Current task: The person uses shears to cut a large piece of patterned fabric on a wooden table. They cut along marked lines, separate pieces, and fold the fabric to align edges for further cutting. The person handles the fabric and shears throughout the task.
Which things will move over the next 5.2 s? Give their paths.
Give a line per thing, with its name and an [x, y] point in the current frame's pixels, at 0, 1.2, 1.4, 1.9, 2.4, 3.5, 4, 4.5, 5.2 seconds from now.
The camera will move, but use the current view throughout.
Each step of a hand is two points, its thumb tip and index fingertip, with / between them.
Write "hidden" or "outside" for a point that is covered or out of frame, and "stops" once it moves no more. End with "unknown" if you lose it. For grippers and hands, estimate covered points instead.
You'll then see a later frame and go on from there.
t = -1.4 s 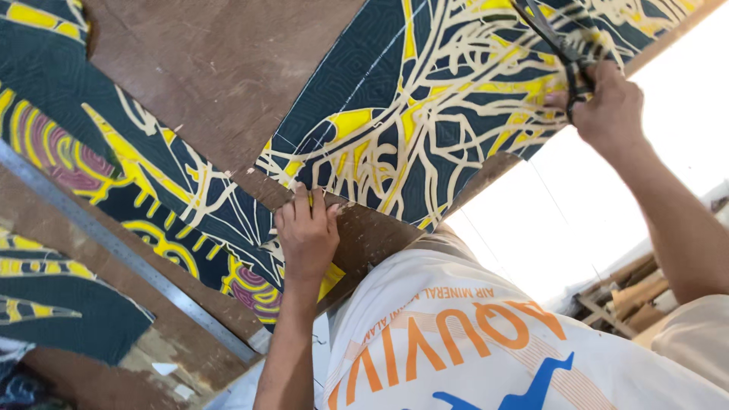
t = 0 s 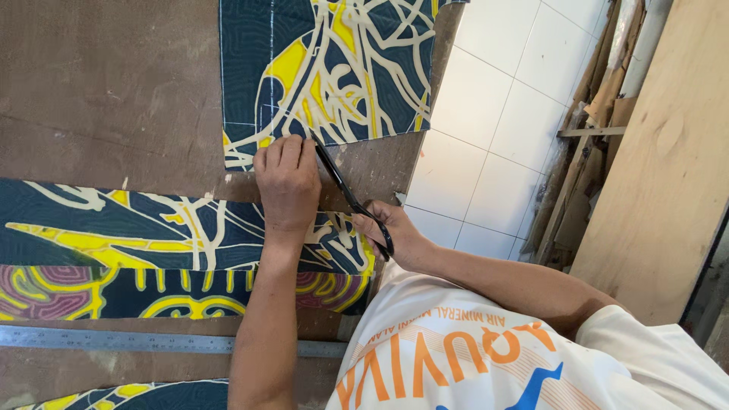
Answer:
black tailor shears: [351, 199] [359, 156] [352, 143] [354, 121] [350, 108] [360, 112] [346, 113] [324, 109] [343, 104]
large patterned fabric panel with chalk lines: [330, 71] [349, 36] [347, 30] [352, 4] outside outside outside outside outside
left hand: [312, 153]/[311, 140] [306, 143]/[304, 131] [305, 144]/[306, 131] [306, 145]/[306, 129] [304, 139]/[304, 125] [303, 136]/[297, 121] [305, 137]/[299, 122] [307, 143]/[301, 127] [280, 305]/[272, 300]
right hand: [356, 217]/[367, 231] [368, 172]/[384, 180] [365, 161]/[381, 167] [369, 136]/[386, 137] [366, 122]/[384, 120] [377, 129]/[390, 122] [356, 128]/[374, 123] [331, 123]/[346, 123] [363, 114]/[376, 113]

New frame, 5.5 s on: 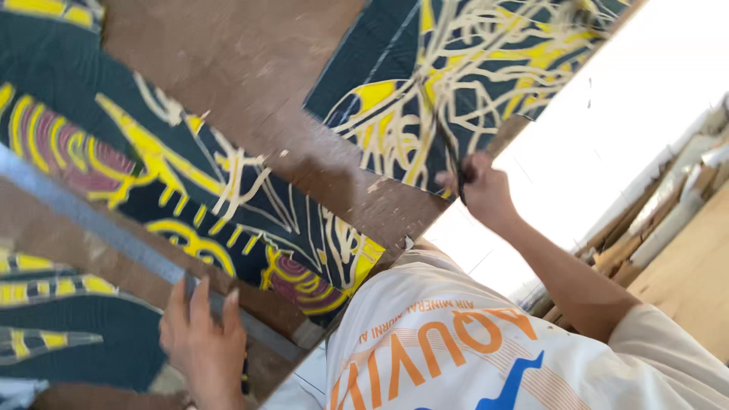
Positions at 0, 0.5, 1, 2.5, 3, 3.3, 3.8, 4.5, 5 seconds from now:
black tailor shears: [449, 148] outside outside outside [438, 125] [457, 233] [410, 247] [404, 250] [403, 250]
large patterned fabric panel with chalk lines: [467, 80] [489, 29] [384, 44] [318, 17] [372, 76] [383, 104] [392, 124] [383, 126] [381, 125]
left hand: [233, 299]/[207, 286] [320, 115]/[297, 110] [279, 236]/[259, 233] [340, 224]/[332, 219] [347, 200]/[350, 206] [364, 206]/[358, 200] [372, 206]/[365, 197] [372, 208]/[357, 196] [370, 209]/[354, 196]
right hand: [438, 180]/[465, 179] outside outside outside [459, 153]/[472, 138] [479, 261]/[483, 252] [422, 272]/[429, 273] [410, 273]/[420, 274] [412, 275]/[420, 278]

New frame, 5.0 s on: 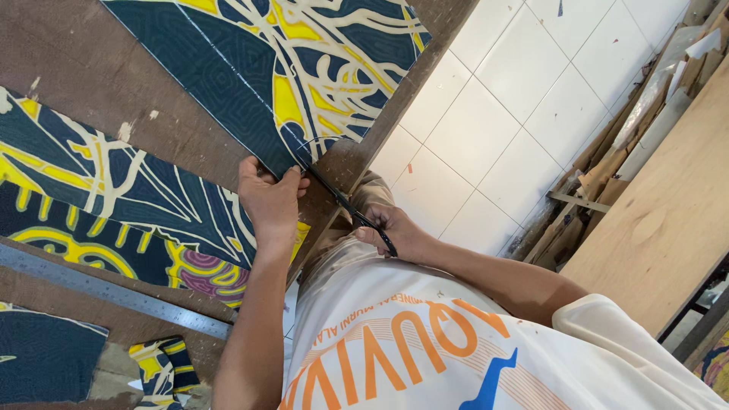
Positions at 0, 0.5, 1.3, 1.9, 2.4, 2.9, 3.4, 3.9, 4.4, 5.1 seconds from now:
black tailor shears: [347, 206] [346, 208] [402, 145] [358, 100] [353, 96] [354, 95] [414, 44] outside outside outside
large patterned fabric panel with chalk lines: [285, 63] [283, 66] [284, 41] [286, 9] [280, 7] [283, 6] outside outside outside [267, 13]
left hand: [295, 166]/[275, 155] [295, 168]/[275, 155] [322, 142]/[307, 138] [306, 143]/[296, 134] [304, 142]/[297, 133] [305, 140]/[299, 131] [179, 345]/[190, 340] [380, 90]/[352, 51] [363, 139]/[359, 131] [342, 38]/[318, 25]
right hand: [358, 232]/[374, 234] [356, 232]/[372, 236] [422, 171]/[443, 161] [396, 104]/[409, 83] [386, 103]/[396, 77] [392, 102]/[395, 72] [433, 60]/[446, 50] outside outside outside

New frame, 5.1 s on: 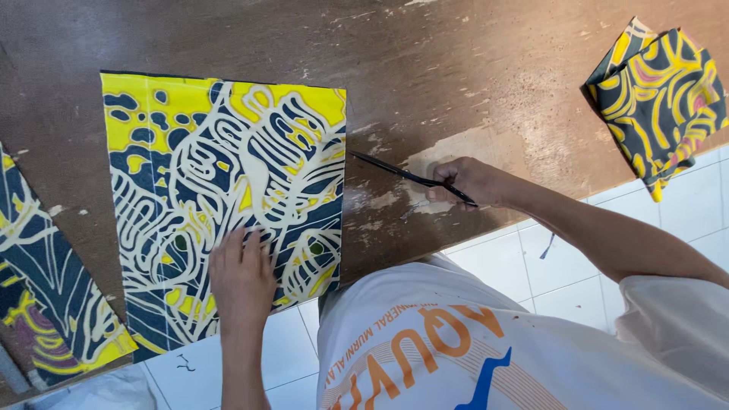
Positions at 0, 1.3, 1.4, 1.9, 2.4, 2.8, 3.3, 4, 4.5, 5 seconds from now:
black tailor shears: [416, 179] [367, 147] [363, 145] [337, 133] [318, 119] [317, 107] [292, 93] [252, 71] [227, 59] [168, 29]
left hand: [264, 253]/[254, 236] [338, 166]/[309, 135] [338, 167]/[310, 136] [340, 165]/[309, 135] [343, 165]/[313, 134] [354, 157]/[334, 134] [359, 151]/[339, 127] [362, 153]/[340, 127] [363, 153]/[346, 129] [363, 154]/[347, 130]
right hand: [426, 195]/[446, 200] [413, 192]/[432, 189] [406, 192]/[426, 187] [387, 183]/[406, 178] [372, 170]/[393, 167] [378, 158]/[401, 152] [358, 144]/[379, 142] [328, 129]/[352, 123] [317, 122]/[338, 116] [279, 105]/[314, 103]

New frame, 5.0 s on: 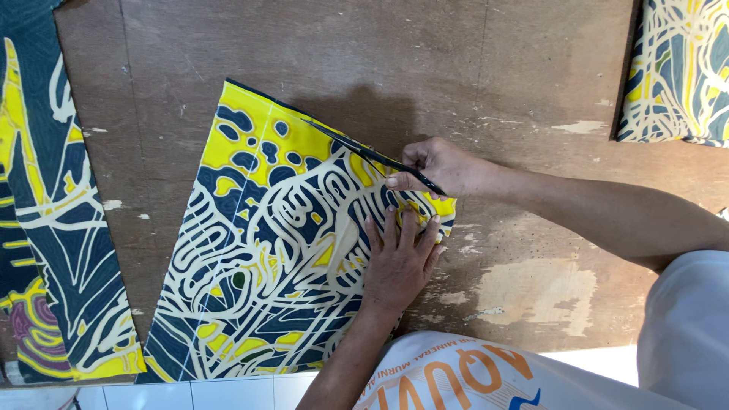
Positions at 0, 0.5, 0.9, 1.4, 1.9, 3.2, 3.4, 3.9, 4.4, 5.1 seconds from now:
black tailor shears: [382, 159] [358, 146] [339, 138] [317, 126] [313, 123] [571, 204] stops
large patterned fabric panel with chalk lines: [282, 241] [285, 241] [290, 242] [292, 242] [293, 243] [289, 239] [282, 236] [307, 262] [373, 143] [364, 180]
left hand: [440, 250]/[433, 220] [442, 250]/[434, 219] [442, 251]/[434, 221] [442, 251]/[435, 219] [441, 252]/[434, 221] [197, 343]/[175, 337] [192, 319]/[156, 301] [190, 370]/[186, 370] [377, 6]/outside [308, 261]/[296, 220]
right hand: [386, 183]/[413, 186] [371, 168]/[399, 173] [350, 163]/[382, 168] [325, 152]/[357, 156] [309, 148]/[347, 148] [368, 173]/[375, 134] [291, 139]/[313, 106] [387, 113]/[397, 107] [485, 289]/[476, 275] [473, 297]/[492, 273]

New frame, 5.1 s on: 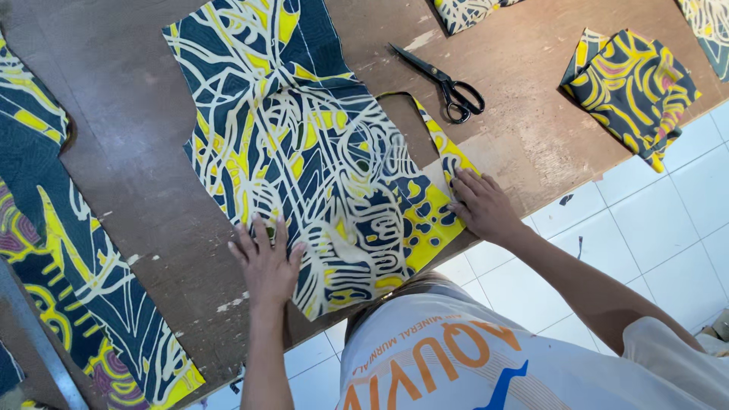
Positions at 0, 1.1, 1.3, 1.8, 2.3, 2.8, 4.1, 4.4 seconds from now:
large patterned fabric panel with chalk lines: [308, 159] [284, 192] [285, 190] [287, 187] [290, 192] [285, 188] [276, 177] [270, 164]
left hand: [302, 245]/[280, 220] [225, 247]/[217, 257] [220, 243]/[210, 252] [215, 240]/[192, 226] [216, 259]/[211, 254] [219, 257]/[220, 258] [288, 186]/[280, 172] [333, 120]/[323, 112]
right hand: [450, 208]/[454, 181] [464, 137]/[480, 128] [378, 173]/[393, 167] [365, 173]/[372, 174] [366, 168]/[374, 160] [364, 172]/[371, 161] [339, 86]/[342, 81] [335, 106]/[334, 102]

